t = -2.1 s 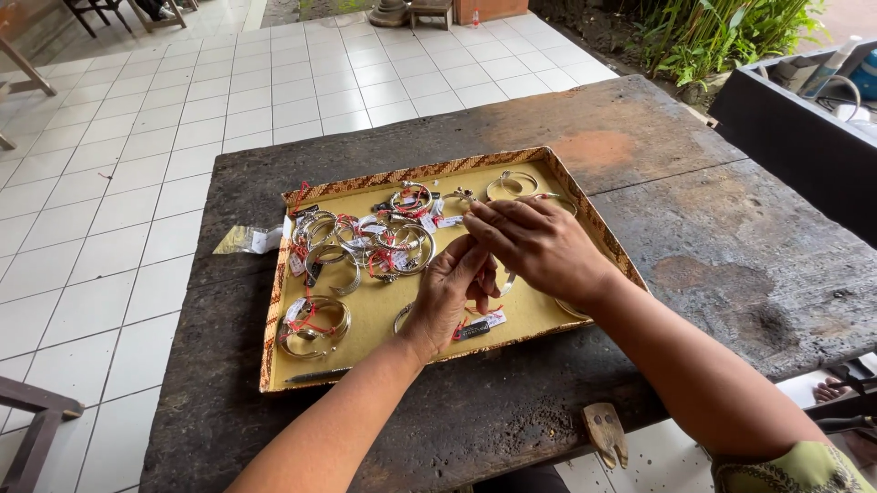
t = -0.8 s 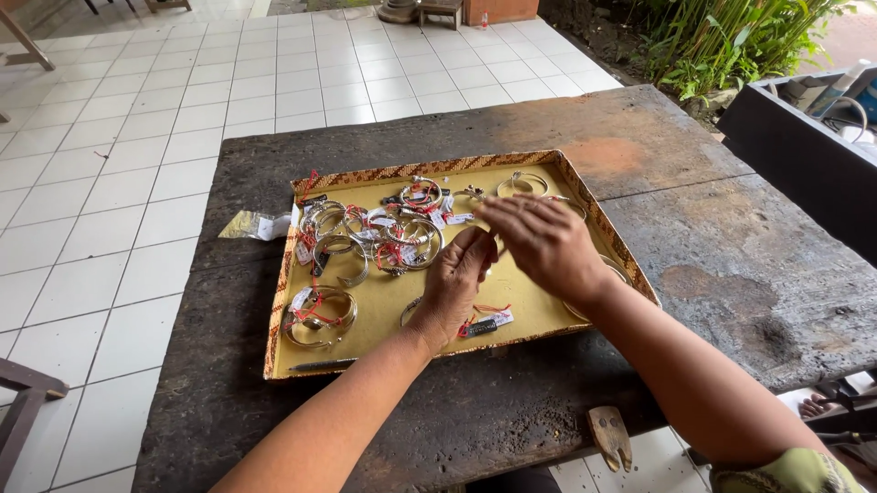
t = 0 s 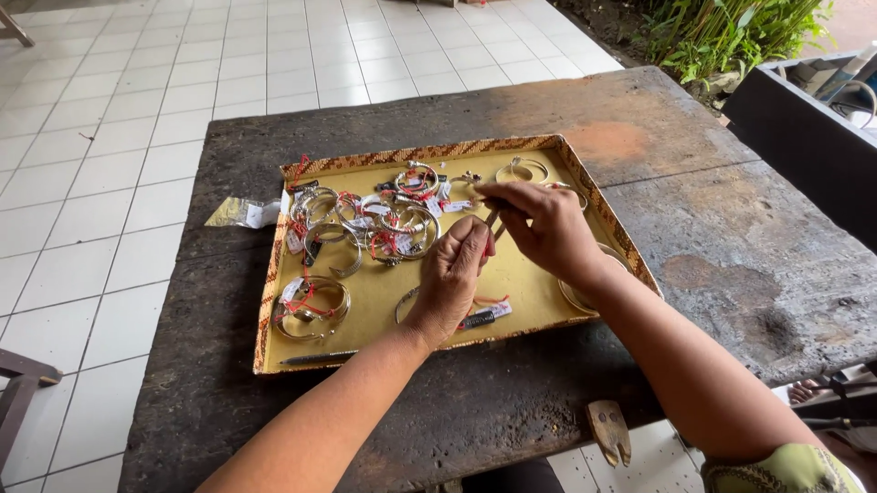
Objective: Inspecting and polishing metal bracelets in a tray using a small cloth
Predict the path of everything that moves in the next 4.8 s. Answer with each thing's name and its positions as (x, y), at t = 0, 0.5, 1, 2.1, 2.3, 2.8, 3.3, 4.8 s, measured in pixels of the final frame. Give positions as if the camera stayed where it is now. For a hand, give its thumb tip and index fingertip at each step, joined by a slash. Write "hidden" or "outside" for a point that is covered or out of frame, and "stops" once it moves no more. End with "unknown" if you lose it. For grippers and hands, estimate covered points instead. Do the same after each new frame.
textured silver bangle: (495, 225) (531, 220) (500, 235) (518, 207) (518, 222) (502, 221) (506, 222) (500, 196)
small maroon polishing cloth: (496, 204) (503, 198) (511, 204) (525, 179) (525, 184) (503, 199) (509, 193) (478, 208)
left hand: (484, 225)/(491, 254) (513, 246)/(518, 277) (466, 217)/(486, 241) (498, 231)/(514, 254) (509, 237)/(507, 242) (487, 230)/(503, 248) (493, 234)/(506, 257) (482, 231)/(497, 253)
right hand: (496, 205)/(479, 194) (500, 193)/(487, 177) (504, 205)/(488, 195) (523, 181)/(511, 167) (527, 182)/(512, 174) (506, 192)/(492, 183) (511, 190)/(498, 178) (484, 220)/(474, 229)

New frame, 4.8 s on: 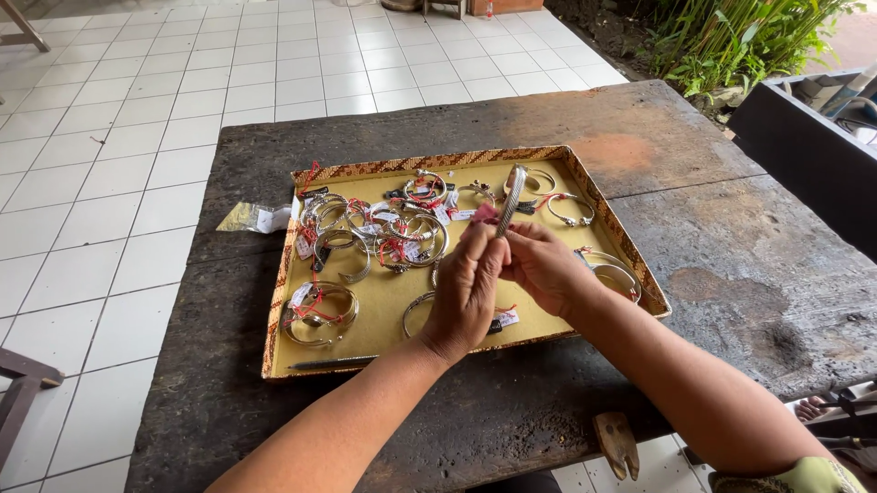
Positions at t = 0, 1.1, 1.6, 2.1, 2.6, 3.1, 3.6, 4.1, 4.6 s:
textured silver bangle: (510, 204) (549, 231) (512, 248) (525, 240) (515, 236) (508, 264) (501, 262) (499, 258) (509, 262)
small maroon polishing cloth: (486, 216) (554, 187) (525, 196) (525, 195) (516, 195) (520, 219) (484, 243) (475, 246) (486, 231)
left hand: (494, 238)/(507, 260) (503, 234)/(510, 228) (517, 250)/(528, 249) (521, 254)/(530, 265) (509, 261)/(521, 263) (484, 271)/(501, 271) (479, 271)/(491, 281) (474, 277)/(488, 277) (476, 272)/(493, 274)
right hand: (493, 228)/(482, 237) (562, 183)/(549, 163) (534, 196)/(523, 178) (533, 196)/(518, 180) (520, 197)/(512, 194) (526, 207)/(506, 199) (475, 239)/(478, 248) (469, 256)/(474, 259) (482, 241)/(493, 237)

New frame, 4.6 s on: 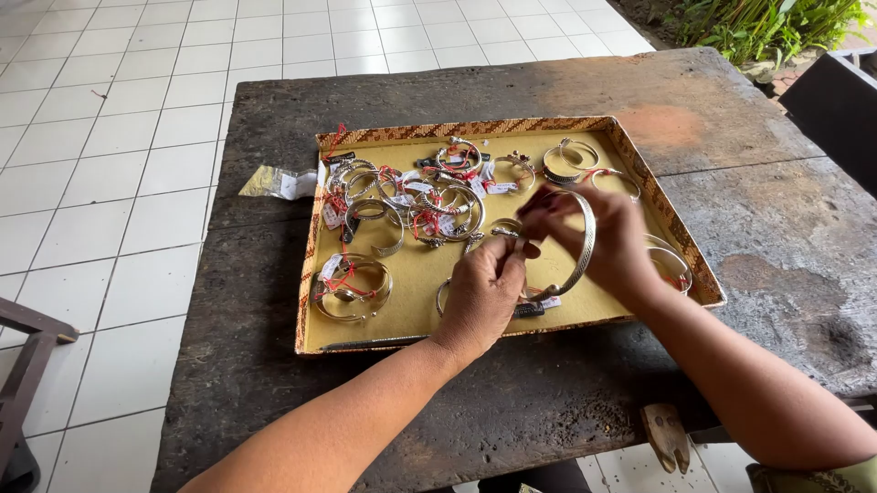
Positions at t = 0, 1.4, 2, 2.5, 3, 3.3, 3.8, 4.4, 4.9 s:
textured silver bangle: (559, 242) (543, 235) (538, 244) (537, 246) (556, 249) (529, 244) (529, 252) (524, 243) (517, 230)
small maroon polishing cloth: (536, 208) (530, 221) (529, 224) (526, 233) (559, 203) (519, 228) (543, 238) (546, 234) (538, 246)
left hand: (522, 252)/(540, 255) (521, 261)/(526, 279) (531, 257)/(544, 266) (521, 266)/(532, 271) (532, 258)/(546, 263) (525, 252)/(537, 267) (539, 252)/(555, 257) (546, 254)/(554, 276) (543, 250)/(545, 278)
right hand: (532, 219)/(543, 215) (511, 227)/(523, 240) (523, 221)/(527, 231) (505, 246)/(509, 249) (561, 199)/(567, 196) (508, 236)/(502, 233) (540, 218)/(536, 221) (541, 217)/(535, 214) (535, 221)/(531, 205)

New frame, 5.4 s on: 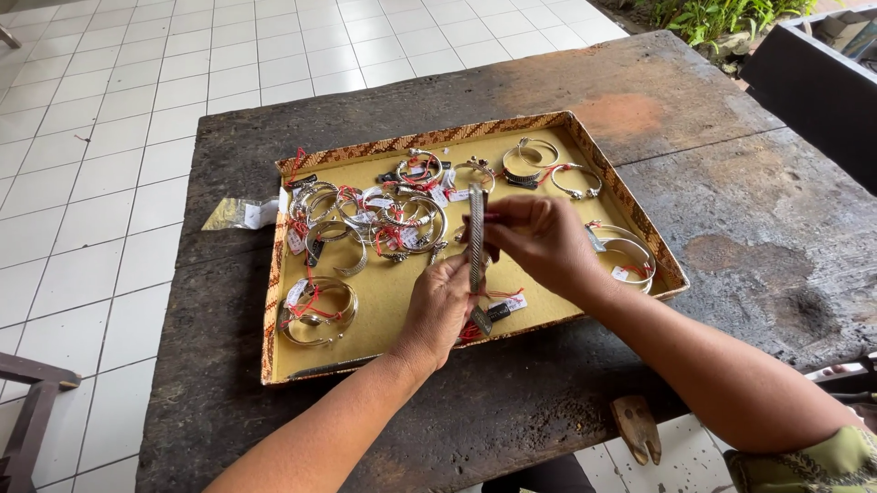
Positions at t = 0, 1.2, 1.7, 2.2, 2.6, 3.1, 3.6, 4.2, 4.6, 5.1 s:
textured silver bangle: (477, 244) (480, 237) (475, 219) (495, 235) (474, 262) (487, 244) (500, 228) (496, 234) (500, 230) (505, 225)
small maroon polishing cloth: (485, 230) (567, 163) (514, 199) (493, 207) (491, 206) (491, 206) (497, 204) (489, 209) (499, 207) (501, 201)
left hand: (484, 260)/(492, 282) (450, 237)/(456, 224) (465, 239)/(479, 246) (488, 255)/(497, 264) (467, 244)/(482, 257) (476, 254)/(489, 265) (495, 262)/(507, 276) (489, 262)/(500, 276) (482, 247)/(497, 266) (496, 267)/(508, 282)
right hand: (475, 233)/(467, 216) (582, 134)/(572, 127) (514, 187)/(501, 158) (501, 194)/(479, 189) (487, 226)/(456, 230) (488, 231)/(464, 238) (515, 200)/(483, 178) (498, 197)/(473, 190) (501, 238)/(472, 243) (519, 198)/(489, 174)

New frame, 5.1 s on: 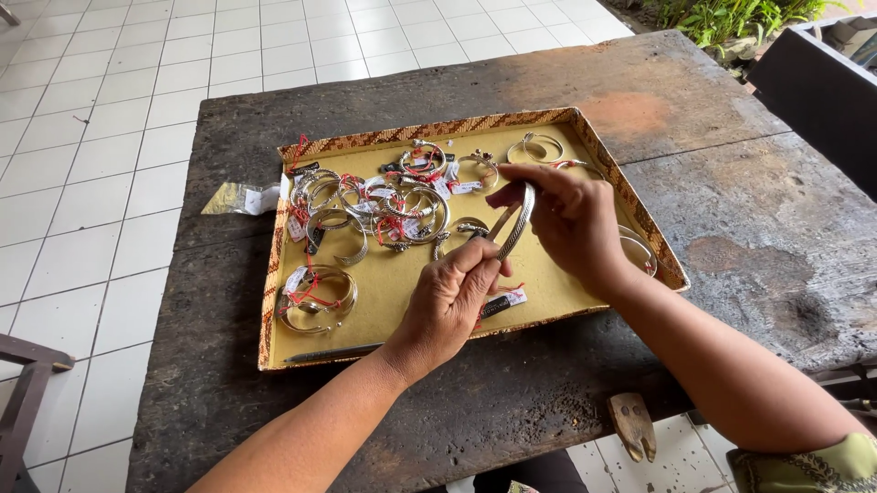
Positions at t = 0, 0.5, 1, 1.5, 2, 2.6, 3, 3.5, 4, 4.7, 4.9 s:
textured silver bangle: (513, 219) (510, 215) (481, 254) (490, 233) (502, 223) (503, 218) (505, 215) (485, 233) (495, 226) (507, 218) (503, 224)
small maroon polishing cloth: (508, 196) (527, 185) (503, 195) (492, 208) (496, 198) (505, 201) (521, 186) (482, 206) (503, 204) (504, 194) (507, 193)
left hand: (503, 261)/(513, 276) (491, 246)/(506, 257) (473, 234)/(489, 251) (479, 242)/(496, 257) (495, 257)/(506, 276) (482, 237)/(501, 261) (483, 239)/(500, 257) (477, 240)/(490, 265) (481, 241)/(493, 266) (490, 249)/(509, 266) (487, 247)/(505, 270)
right hand: (526, 193)/(497, 167) (522, 176)/(505, 163) (497, 222)/(468, 219) (498, 197)/(469, 202) (497, 196)/(482, 184) (502, 235)/(475, 233) (520, 184)/(502, 166) (502, 203)/(466, 202) (494, 231)/(474, 237) (514, 194)/(493, 178) (517, 188)/(494, 170)

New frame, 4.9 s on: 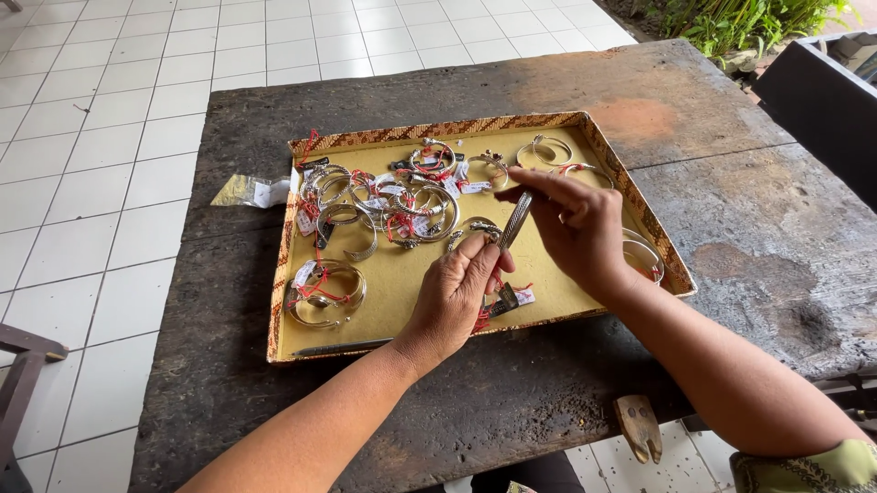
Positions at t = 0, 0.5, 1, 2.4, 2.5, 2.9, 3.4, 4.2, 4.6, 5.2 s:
textured silver bangle: (514, 223) (506, 226) (485, 251) (502, 238) (516, 223) (520, 218) (519, 212) (483, 244) (453, 214) (459, 221)
small maroon polishing cloth: (518, 193) (505, 197) (502, 202) (508, 195) (509, 191) (512, 202) (509, 194) (508, 233) (479, 209) (475, 215)
left hand: (498, 246)/(514, 270) (492, 245)/(504, 271) (504, 241)/(511, 247) (499, 247)/(506, 269) (507, 255)/(510, 280) (492, 241)/(499, 267) (488, 243)/(495, 266) (466, 234)/(473, 252) (460, 197)/(424, 166) (428, 165)/(426, 142)
right hand: (528, 189)/(507, 169) (515, 192)/(489, 177) (515, 227)/(492, 217) (522, 207)/(483, 203) (527, 187)/(502, 164) (507, 232)/(480, 234) (502, 223)/(475, 227) (505, 241)/(488, 226) (463, 223)/(456, 202) (482, 210)/(469, 207)

